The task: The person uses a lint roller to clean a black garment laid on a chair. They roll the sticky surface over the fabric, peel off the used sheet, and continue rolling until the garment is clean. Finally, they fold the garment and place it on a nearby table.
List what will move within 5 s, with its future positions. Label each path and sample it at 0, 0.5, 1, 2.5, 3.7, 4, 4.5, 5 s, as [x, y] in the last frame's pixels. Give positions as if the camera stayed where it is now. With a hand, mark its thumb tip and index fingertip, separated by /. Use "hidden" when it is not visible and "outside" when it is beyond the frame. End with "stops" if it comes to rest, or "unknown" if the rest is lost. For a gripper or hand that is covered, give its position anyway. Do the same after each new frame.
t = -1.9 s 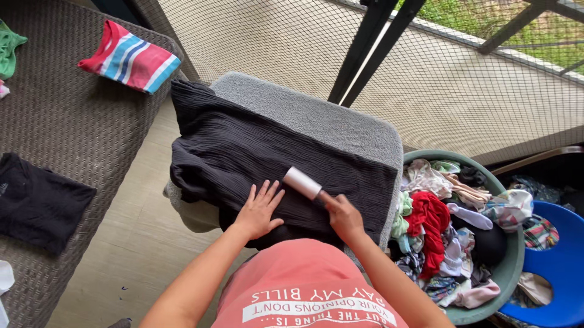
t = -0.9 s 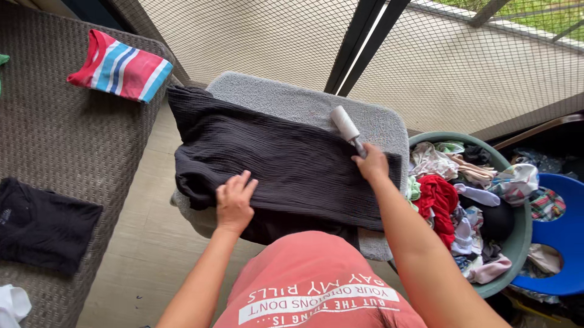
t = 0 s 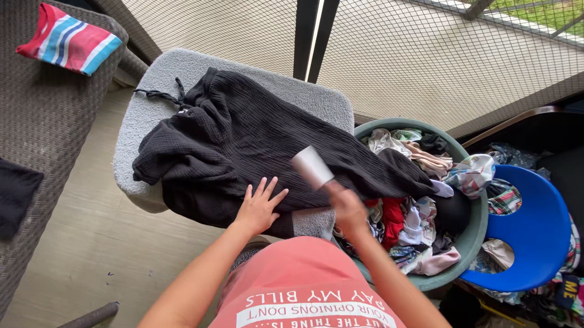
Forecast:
black drawstring pants: [265, 153] [265, 153] [265, 153] [265, 153] [263, 160] [263, 163] [242, 192] [232, 239]
lint roller with gray handle: [317, 173] [342, 117] [356, 90] [214, 126] [321, 121] [314, 138] [324, 128] [293, 152]
left hand: [277, 217]/[286, 190] [279, 209]/[277, 180] [274, 216]/[272, 183] [238, 181]/[207, 151] [203, 126]/[195, 118] [213, 144]/[211, 129] [170, 165]/[177, 168] [108, 270]/[121, 254]
right hand: [338, 199]/[330, 186] [353, 144]/[348, 133] [357, 120]/[357, 109] [258, 155]/[247, 142] [344, 152]/[347, 131] [336, 172]/[342, 161] [318, 157]/[328, 152] [307, 231]/[312, 206]

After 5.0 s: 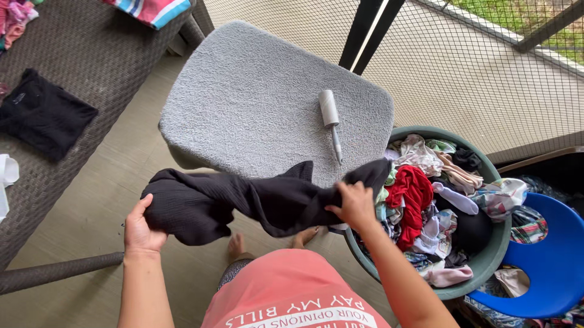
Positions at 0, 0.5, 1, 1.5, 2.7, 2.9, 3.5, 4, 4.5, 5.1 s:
black drawstring pants: [260, 199] [240, 249] [195, 274] [240, 266] [218, 275] [209, 287] [244, 264] [265, 258] [260, 214] [197, 182]
left hand: [149, 196]/[160, 188] [200, 251]/[212, 245] [177, 281]/[166, 271] [197, 252]/[208, 248] [189, 243]/[210, 205] [174, 286]/[226, 264] [211, 275]/[206, 254] [286, 239]/[287, 241] [171, 305]/[184, 299] outside
right hand: [329, 211]/[338, 188] [248, 245]/[262, 199] [211, 287]/[220, 261] [259, 264]/[244, 260] [237, 300]/[233, 285] [238, 291]/[232, 283] [264, 240]/[263, 231] [288, 269]/[269, 270] [303, 252]/[294, 222] [361, 232]/[353, 226]

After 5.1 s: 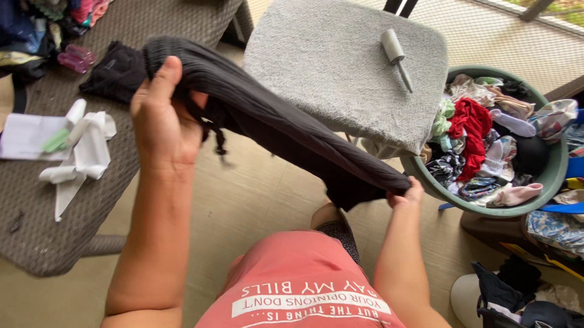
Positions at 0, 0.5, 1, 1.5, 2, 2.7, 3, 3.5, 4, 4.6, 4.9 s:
black drawstring pants: [274, 123] [356, 30] [326, 106] [323, 97] [327, 108] [368, 10] [338, 102] [348, 124] [306, 90] [303, 79] [303, 79]
left hand: [168, 60]/[177, 58] outside [218, 97]/[215, 105] [216, 68]/[211, 57] [227, 88]/[232, 96] outside [229, 76]/[220, 69] [323, 142]/[323, 123] [278, 79]/[282, 83] [273, 90]/[277, 64] [271, 88]/[276, 60]
right hand: [412, 173]/[402, 170] [564, 123]/[552, 118] [424, 161]/[414, 170] [444, 154]/[445, 158] [442, 155]/[447, 154] [560, 77]/[576, 68] [460, 170]/[462, 165] [489, 143]/[518, 139] [315, 109]/[323, 78] [342, 118]/[351, 103] [339, 86]/[342, 72]

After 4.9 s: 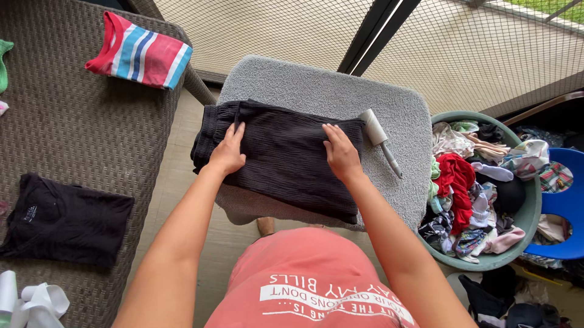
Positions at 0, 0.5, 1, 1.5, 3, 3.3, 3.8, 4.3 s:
black drawstring pants: [283, 155] [283, 155] [303, 152] [329, 164] [186, 222] [161, 210] [152, 208] [232, 191]
folded black T-shirt: [69, 221] [69, 221] [69, 221] [69, 221] [69, 221] [69, 221] [92, 218] [132, 155]
left hand: [245, 153]/[245, 118] [247, 125]/[242, 100] [223, 150]/[223, 150] [328, 197]/[325, 170] [113, 255]/[92, 276] [115, 221]/[92, 246] [119, 215]/[106, 213] [159, 155]/[128, 157]
right hand: [325, 142]/[326, 125] [324, 150]/[346, 128] [255, 152]/[259, 140] [357, 165]/[344, 156] [217, 203]/[205, 179] [198, 197]/[194, 175] [187, 192]/[183, 171] [252, 199]/[252, 177]

